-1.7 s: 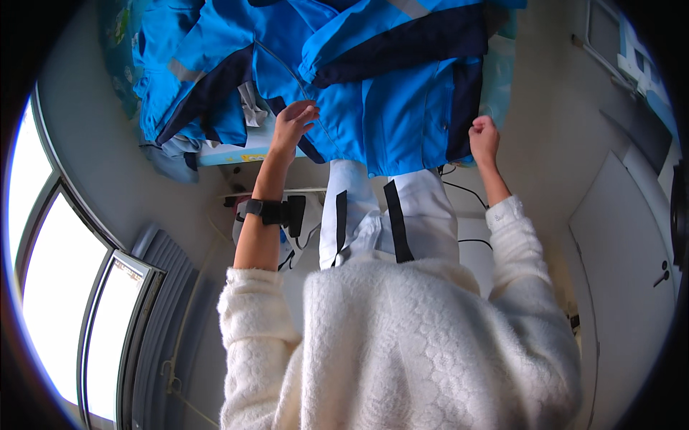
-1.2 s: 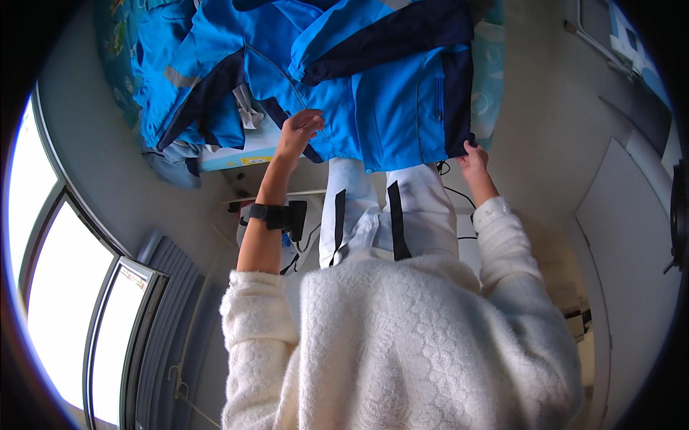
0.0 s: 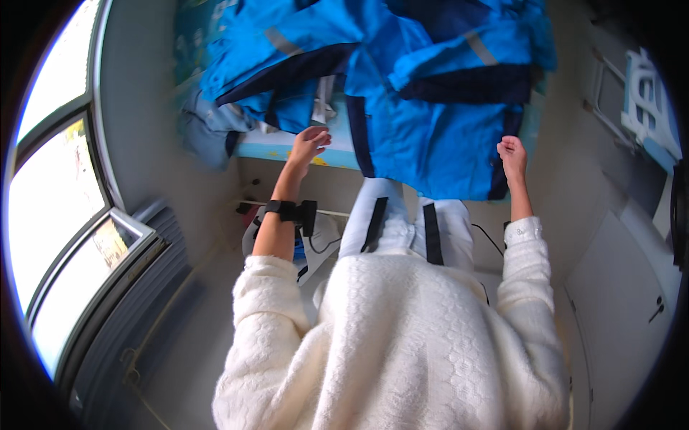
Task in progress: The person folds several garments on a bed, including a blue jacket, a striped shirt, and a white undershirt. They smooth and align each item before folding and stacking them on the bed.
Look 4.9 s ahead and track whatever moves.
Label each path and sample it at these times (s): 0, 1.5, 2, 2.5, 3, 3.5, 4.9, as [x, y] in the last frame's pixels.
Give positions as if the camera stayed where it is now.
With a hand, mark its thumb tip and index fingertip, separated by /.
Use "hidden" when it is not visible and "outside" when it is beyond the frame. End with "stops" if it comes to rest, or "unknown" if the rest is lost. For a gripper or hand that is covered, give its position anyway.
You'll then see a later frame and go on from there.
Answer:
blue jacket with navy panels and gray stripes: [441, 91] [448, 82] [430, 103] [423, 107] [456, 80] [458, 64] [458, 64]
folded bright blue garment: [226, 59] [226, 59] [226, 59] [226, 59] [226, 59] [226, 59] [254, 4]
left hand: [325, 131]/[327, 129] [416, 67]/[414, 38] [369, 159]/[359, 150] [352, 190]/[350, 187] [337, 93]/[341, 99] [286, 104]/[287, 107] [259, 95]/[256, 104]
right hand: [498, 143]/[502, 138] [490, 164]/[508, 158] [485, 190]/[499, 187] [502, 202]/[503, 201] [573, 163]/[572, 154] [517, 129]/[509, 124] outside

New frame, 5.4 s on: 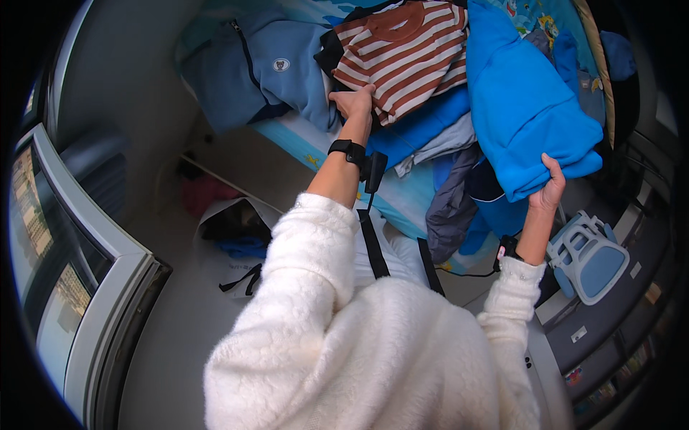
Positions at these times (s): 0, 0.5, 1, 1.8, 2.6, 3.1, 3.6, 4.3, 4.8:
folded bright blue garment: [525, 105] [521, 96] [568, 123] [575, 184] stops
brown and white striped shirt: [404, 56] [390, 68] [402, 69] [486, 163] [545, 410] [564, 352] [565, 385] [554, 276] [553, 243]
left hand: [376, 86]/[333, 95] [372, 99]/[350, 86] [360, 101]/[334, 78] [470, 231]/[490, 239] unknown
right hand: [544, 155]/[542, 145] [534, 143]/[533, 131] [603, 200]/[603, 181] [494, 177]/[502, 162] [602, 337]/[610, 330] unknown

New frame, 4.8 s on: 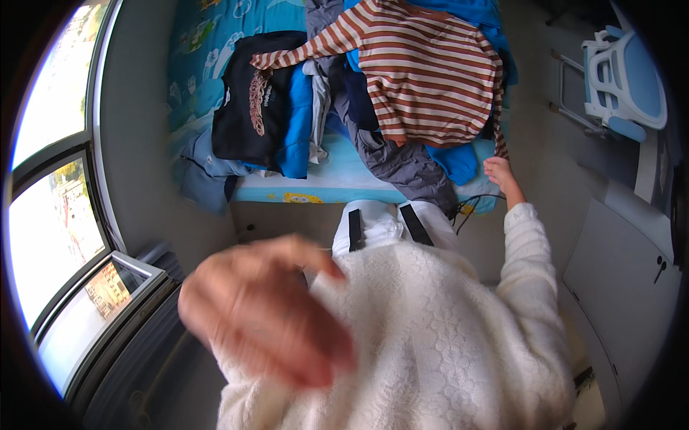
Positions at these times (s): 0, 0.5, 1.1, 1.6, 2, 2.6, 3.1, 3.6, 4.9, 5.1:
brown and white striped shirt: [428, 75] [428, 75] [430, 75] [416, 68] [423, 72] [424, 70] [416, 71] [426, 84] [419, 97] [421, 93]
left hand: [256, 375]/[298, 372] outside [286, 77]/[275, 55] [253, 66]/[255, 65] [243, 94]/[245, 97] [236, 91]/[234, 92] [265, 98]/[265, 95] [377, 121]/[367, 112] [357, 125]/[358, 115] [396, 73]/[402, 61]
right hand: [482, 161]/[483, 161] [459, 148]/[459, 149] [446, 198]/[447, 198] [429, 196]/[430, 195] [429, 195]/[430, 193] [428, 190]/[430, 188] [431, 198]/[432, 196] [444, 189]/[444, 189] [474, 124]/[477, 119] [456, 69]/[455, 53]

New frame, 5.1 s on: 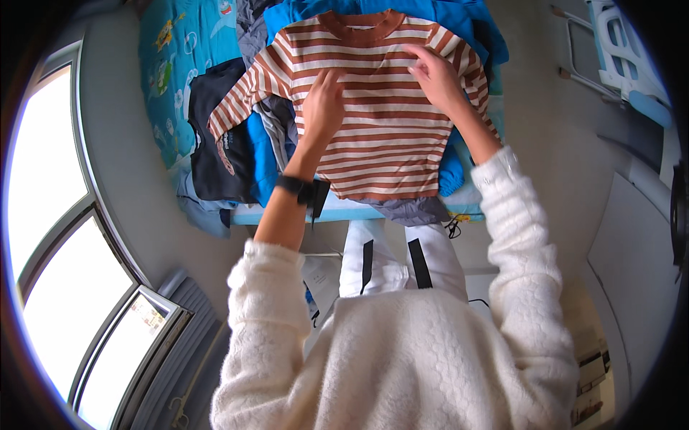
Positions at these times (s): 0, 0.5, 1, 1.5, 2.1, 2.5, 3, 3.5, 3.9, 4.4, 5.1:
brown and white striped shirt: [371, 107] [375, 105] [375, 109] [376, 106] [374, 108] [369, 108] [371, 111] [389, 101] [368, 96] [369, 112] [396, 99]
left hand: [337, 91]/[340, 75] [359, 69]/[366, 57] [362, 74]/[363, 51] [325, 46]/[304, 25] [323, 41]/[312, 19] [301, 27]/[294, 28] [414, 52]/[415, 34] [430, 13]/[430, 10] [405, 161]/[412, 154] [321, 183]/[324, 177] [226, 141]/[219, 146]
right hand: [411, 67]/[404, 46] [391, 45]/[394, 27] [393, 29]/[394, 13] [463, 61]/[479, 47] [468, 82]/[478, 70] [496, 144]/[498, 133] [546, 165]/[547, 158] [582, 157]/[579, 156] [577, 165]/[573, 161] [560, 61]/[561, 46] [455, 172]/[465, 158]

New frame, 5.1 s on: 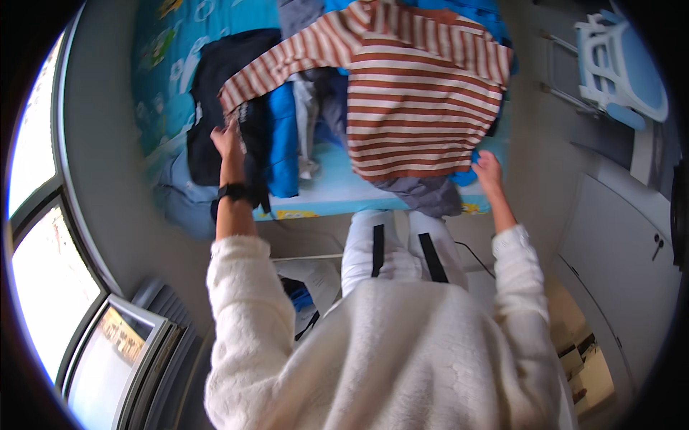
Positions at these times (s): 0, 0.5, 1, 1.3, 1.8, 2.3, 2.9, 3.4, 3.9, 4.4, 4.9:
brown and white striped shirt: [420, 95] [428, 94] [415, 100] [420, 99] [396, 98] [402, 132] [408, 115] [414, 83] [405, 58] [431, 99] [426, 28]
left hand: [235, 118]/[222, 125] [239, 94]/[236, 100] [169, 69]/[168, 69] outside [346, 135]/[324, 122] [349, 175]/[347, 175] [347, 191]/[343, 189] [337, 120]/[345, 115] [386, 64]/[361, 58] [405, 134]/[392, 109] [338, 75]/[320, 52]
right hand: [472, 164]/[480, 152] [464, 209]/[465, 204] [451, 199]/[451, 195] [457, 195]/[457, 191] [460, 160]/[470, 153] [496, 184]/[493, 183] [497, 186]/[493, 187] [535, 142]/[528, 137] [484, 86]/[492, 83] [518, 128]/[513, 121] [545, 72]/[539, 61]

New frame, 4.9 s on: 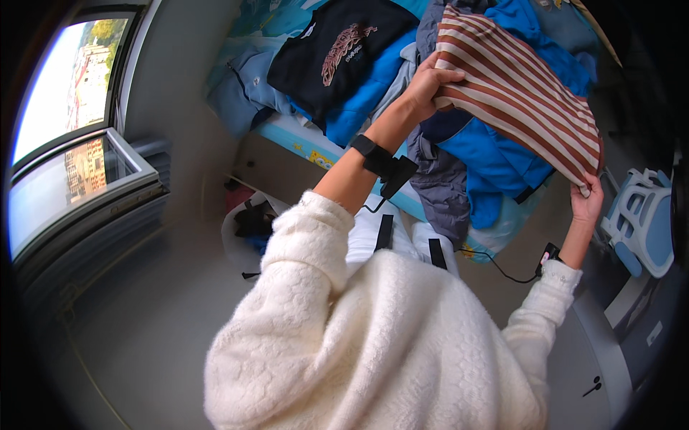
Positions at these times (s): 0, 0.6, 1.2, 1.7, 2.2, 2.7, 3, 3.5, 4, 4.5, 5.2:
brown and white striped shirt: [519, 95] [372, 48] [349, 40] [356, 39] [363, 38] hidden hidden hidden [345, 55] [353, 39] [353, 39]
black printed shirt: [342, 56] [342, 56] [325, 73] [403, 17] [348, 74] outside [398, 8] outside [320, 106] [318, 99] [318, 99]
blue and navy jacket with round badge: [368, 95] [368, 95] [368, 95] [368, 95] [337, 107] [366, 27] [362, 42] [376, 41] [287, 56] [271, 33] [271, 33]
white patterned undershirt: hidden hidden hidden hidden hidden [233, 62] [233, 62] [291, 72] [281, 113] [280, 133] [453, 190]
left hand: [463, 75]/[458, 54] [303, 86]/[302, 74] [314, 76]/[307, 75] [310, 105]/[300, 99] [327, 117]/[325, 125] [369, 66]/[366, 37] [358, 96]/[360, 70] [325, 87]/[322, 91] [283, 127]/[278, 122] [274, 128]/[277, 118] [326, 103]/[331, 90]
right hand: [588, 175]/[588, 165] [459, 17]/[463, 8] [330, 98]/[337, 59] [376, 8]/[384, 4] [340, 86]/[344, 65] [362, 31]/[372, 26] [369, 35]/[375, 32] [370, 21]/[377, 17] [317, 113]/[323, 101] [297, 124]/[287, 101] [554, 205]/[564, 179]

